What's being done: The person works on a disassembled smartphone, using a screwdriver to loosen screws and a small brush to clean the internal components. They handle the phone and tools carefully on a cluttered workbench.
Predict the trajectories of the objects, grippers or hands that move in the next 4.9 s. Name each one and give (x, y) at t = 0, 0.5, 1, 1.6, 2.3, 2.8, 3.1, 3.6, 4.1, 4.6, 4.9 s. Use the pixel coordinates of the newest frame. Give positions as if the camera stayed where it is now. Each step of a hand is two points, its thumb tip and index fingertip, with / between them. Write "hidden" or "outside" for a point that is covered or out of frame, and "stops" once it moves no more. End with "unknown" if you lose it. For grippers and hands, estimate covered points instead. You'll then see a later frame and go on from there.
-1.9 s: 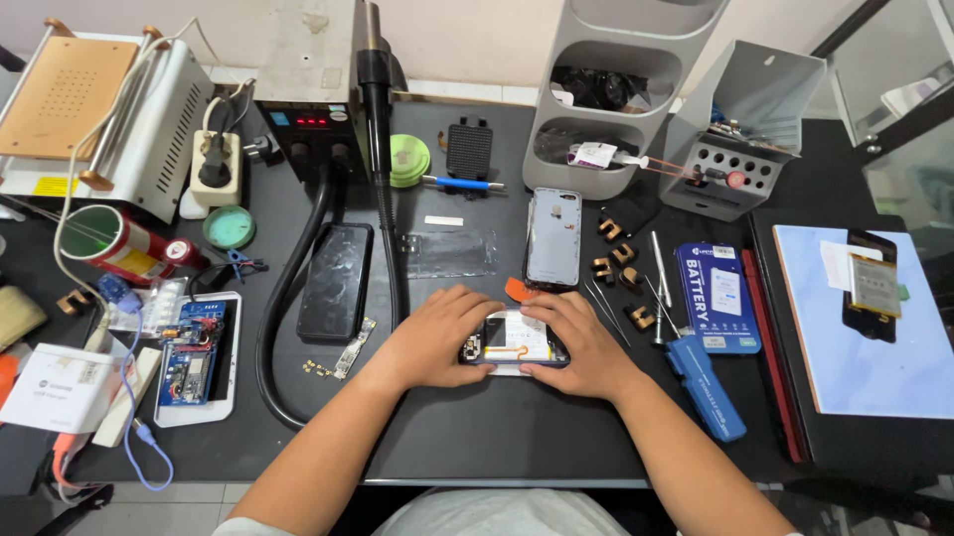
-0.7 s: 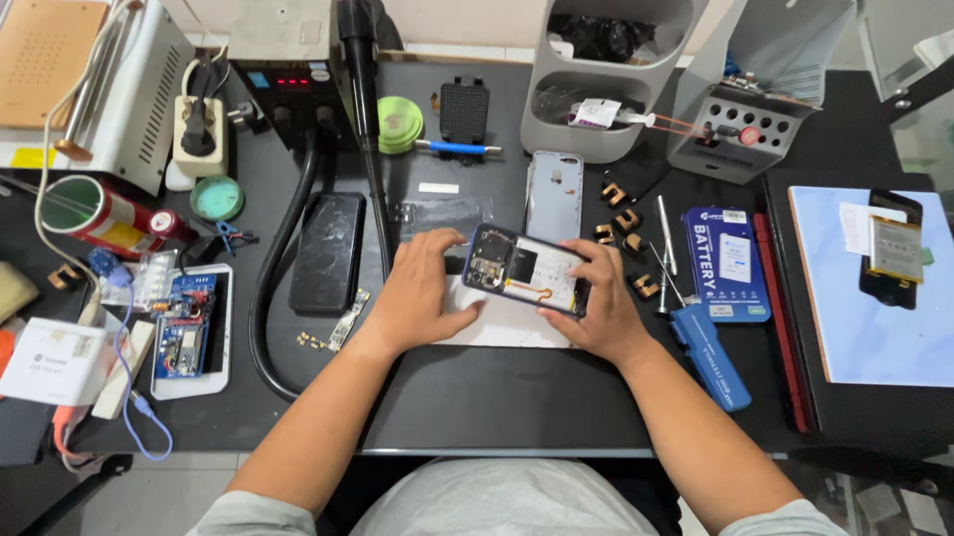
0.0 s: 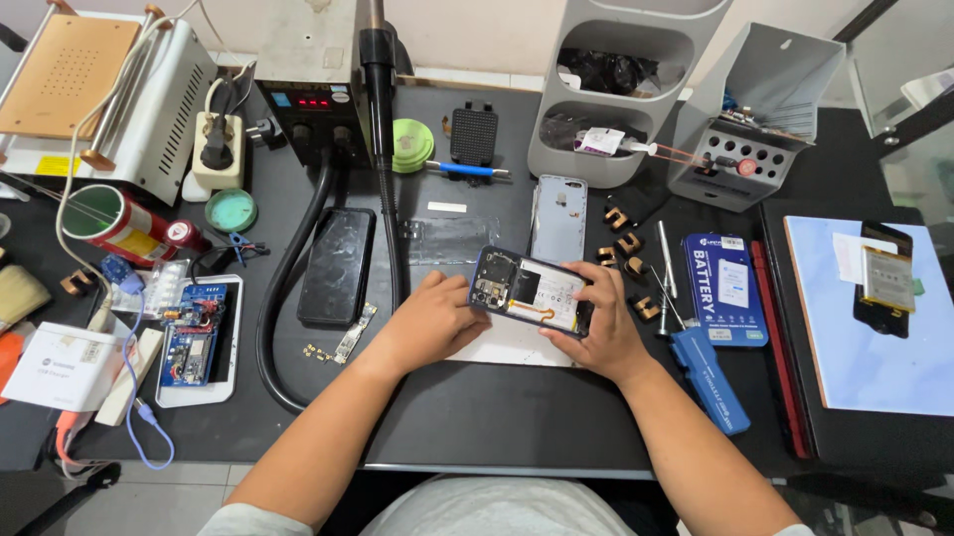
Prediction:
opened smartphone with exposed battery: (532, 292) (571, 287) (545, 281) (535, 285) (531, 282) (504, 306) (508, 311) (512, 316) stops
left hand: (492, 329)/(488, 322) (490, 295)/(485, 276) (458, 299)/(453, 283) (482, 330)/(467, 298) (469, 291)/(464, 284) (456, 287)/(444, 246) (489, 342)/(493, 272) (489, 350)/(500, 280) (480, 349)/(493, 287) stops
right hand: (537, 329)/(574, 287) (564, 316)/(608, 276) (551, 317)/(589, 277) (540, 322)/(577, 282) (534, 320)/(572, 278) (520, 344)/(542, 297) (519, 347)/(536, 301) (525, 353)/(535, 301) (525, 346)/(529, 299) (524, 328)/(533, 286) (530, 318)/(538, 290)

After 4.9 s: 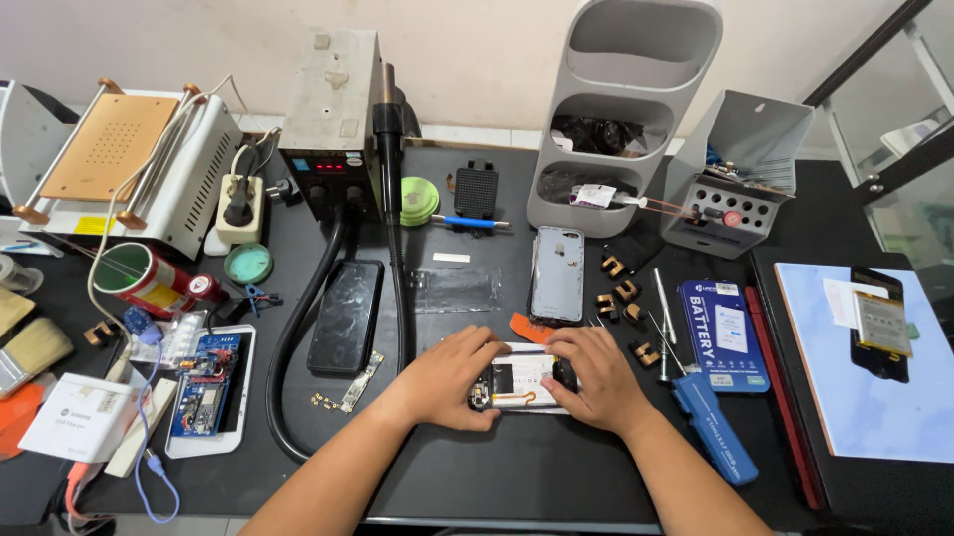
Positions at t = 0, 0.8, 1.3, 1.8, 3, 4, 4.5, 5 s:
left hand: (493, 414)/(504, 353) (496, 419)/(508, 357) (497, 422)/(511, 357) (496, 414)/(509, 354) (500, 406)/(501, 345) (496, 411)/(498, 350) (496, 376)/(489, 338) (487, 368)/(481, 344)
right hand: (544, 380)/(551, 350) (539, 419)/(538, 355) (543, 417)/(539, 357) (544, 410)/(547, 354) (671, 362)/(698, 334) (551, 372)/(565, 352) (679, 319)/(685, 315) (698, 324)/(710, 313)

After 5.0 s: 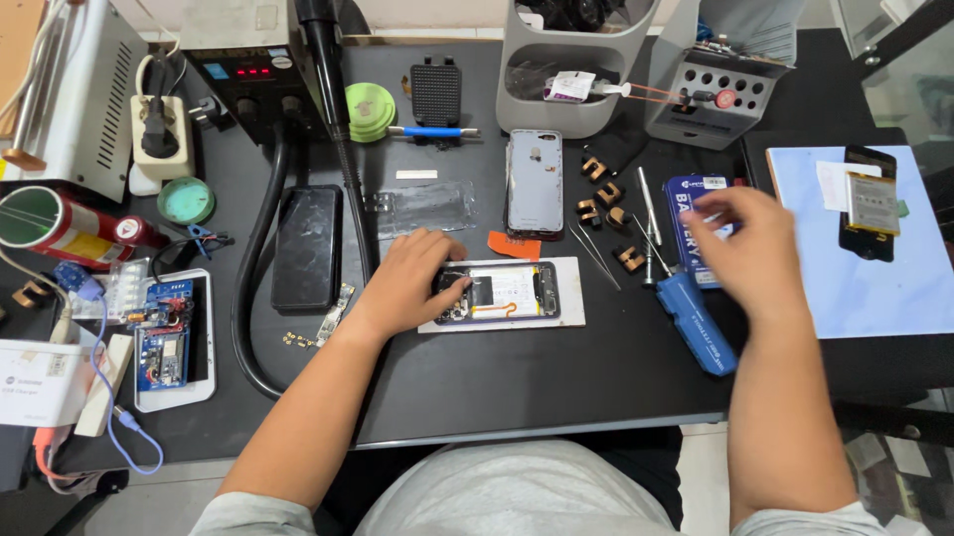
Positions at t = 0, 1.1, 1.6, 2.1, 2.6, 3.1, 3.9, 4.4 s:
dark precision screwdriver with silver cap: (648, 258) (647, 263) (653, 250) (585, 241) (534, 243) (535, 242) (546, 247) (555, 239)
left hand: (465, 284)/(458, 260) (455, 274)/(452, 257) (457, 279)/(453, 262) (469, 282)/(462, 255) (500, 267)/(495, 264) (499, 272)/(493, 266) (491, 273)/(485, 269) (503, 329)/(489, 250)
right hand: (685, 217)/(699, 204) (638, 281)/(649, 267) (671, 254)/(672, 251) (618, 228)/(603, 226) (532, 244)/(549, 203) (516, 254)/(550, 196) (523, 252)/(559, 222) (528, 235)/(570, 209)

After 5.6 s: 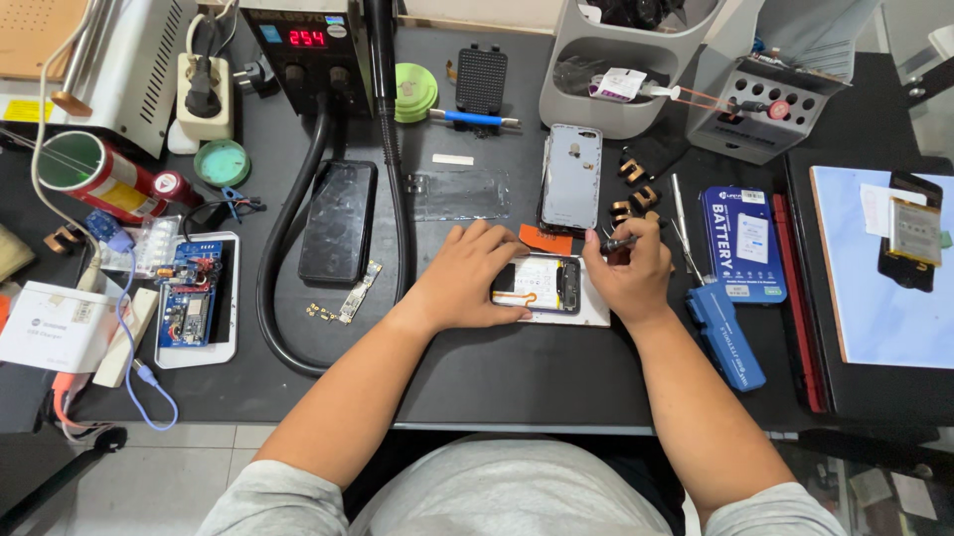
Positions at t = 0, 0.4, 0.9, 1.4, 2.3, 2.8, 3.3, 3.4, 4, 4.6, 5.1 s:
dark precision screwdriver with silver cap: (610, 247) (596, 255) (596, 248) (594, 248) (589, 246) (592, 243) (585, 238) (581, 238) (587, 240) (579, 248) (578, 248)
right hand: (581, 223)/(619, 221) (568, 243)/(594, 233) (567, 236)/(600, 221) (574, 240)/(602, 225) (572, 243)/(596, 232) (579, 240)/(597, 224) (568, 241)/(594, 214) (569, 243)/(587, 216) (584, 244)/(592, 220) (576, 253)/(589, 232) (577, 251)/(583, 229)

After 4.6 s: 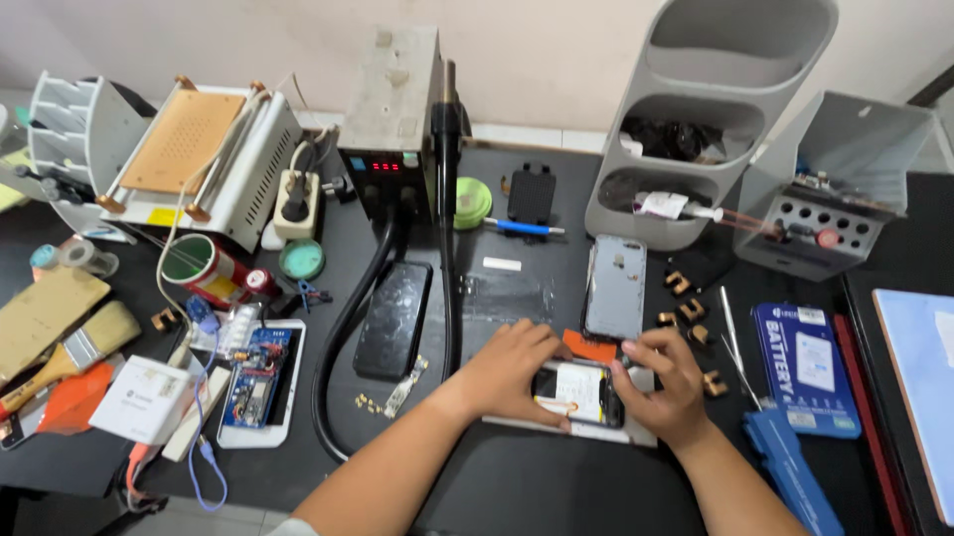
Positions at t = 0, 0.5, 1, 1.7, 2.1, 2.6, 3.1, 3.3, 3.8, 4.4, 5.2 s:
dark precision screwdriver with silver cap: (623, 362) (622, 362) (621, 359) (621, 364) (620, 361) (614, 357) (618, 359) (619, 359) (638, 347) (655, 341) (654, 344)
left hand: (565, 432)/(564, 361) (564, 431)/(563, 359) (563, 432)/(562, 358) (563, 434)/(564, 361) (562, 429)/(560, 361) (575, 407)/(559, 353) (589, 393)/(575, 382) (588, 393)/(574, 371) (584, 387)/(576, 374) (589, 374)/(582, 370) (578, 376)/(583, 372)
right hand: (620, 366)/(634, 347) (621, 363)/(628, 344) (621, 362)/(624, 342) (620, 363)/(627, 341) (613, 367)/(622, 340) (606, 366)/(618, 332) (609, 366)/(640, 332) (608, 367)/(641, 333) (614, 363)/(666, 329) (628, 343)/(680, 317) (626, 341)/(677, 313)

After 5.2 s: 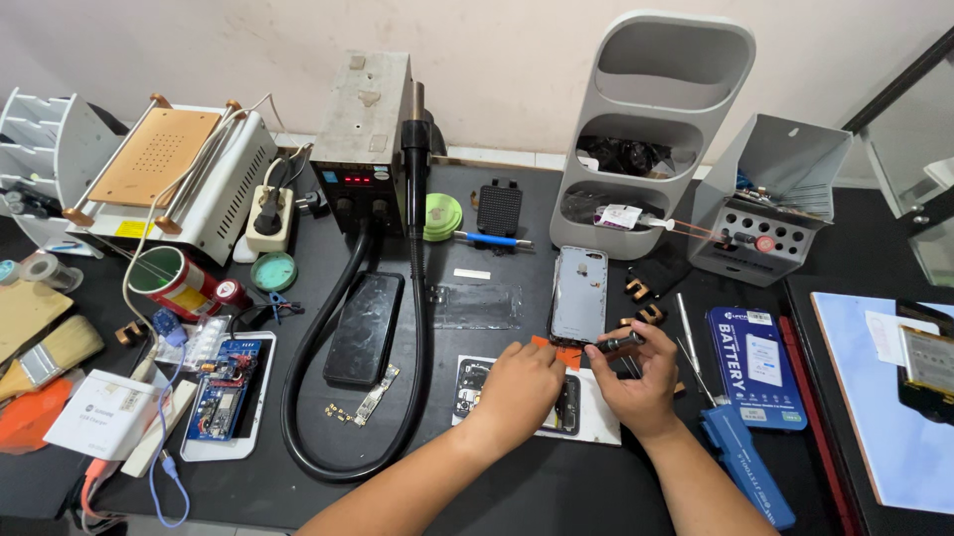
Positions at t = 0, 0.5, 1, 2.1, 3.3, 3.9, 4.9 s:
dark precision screwdriver with silver cap: (611, 345) (613, 345) (618, 346) (627, 345) (588, 363) (586, 359) (589, 354)
left hand: (544, 382)/(548, 377) (550, 398)/(553, 383) (554, 400)/(557, 392) (558, 393)/(564, 385) (556, 455)/(545, 377) stops
right hand: (586, 345)/(630, 315) (586, 343)/(632, 311) (586, 339)/(637, 308) (592, 332)/(647, 304) (571, 372)/(595, 335) (582, 371)/(587, 331) (580, 363)/(592, 320)

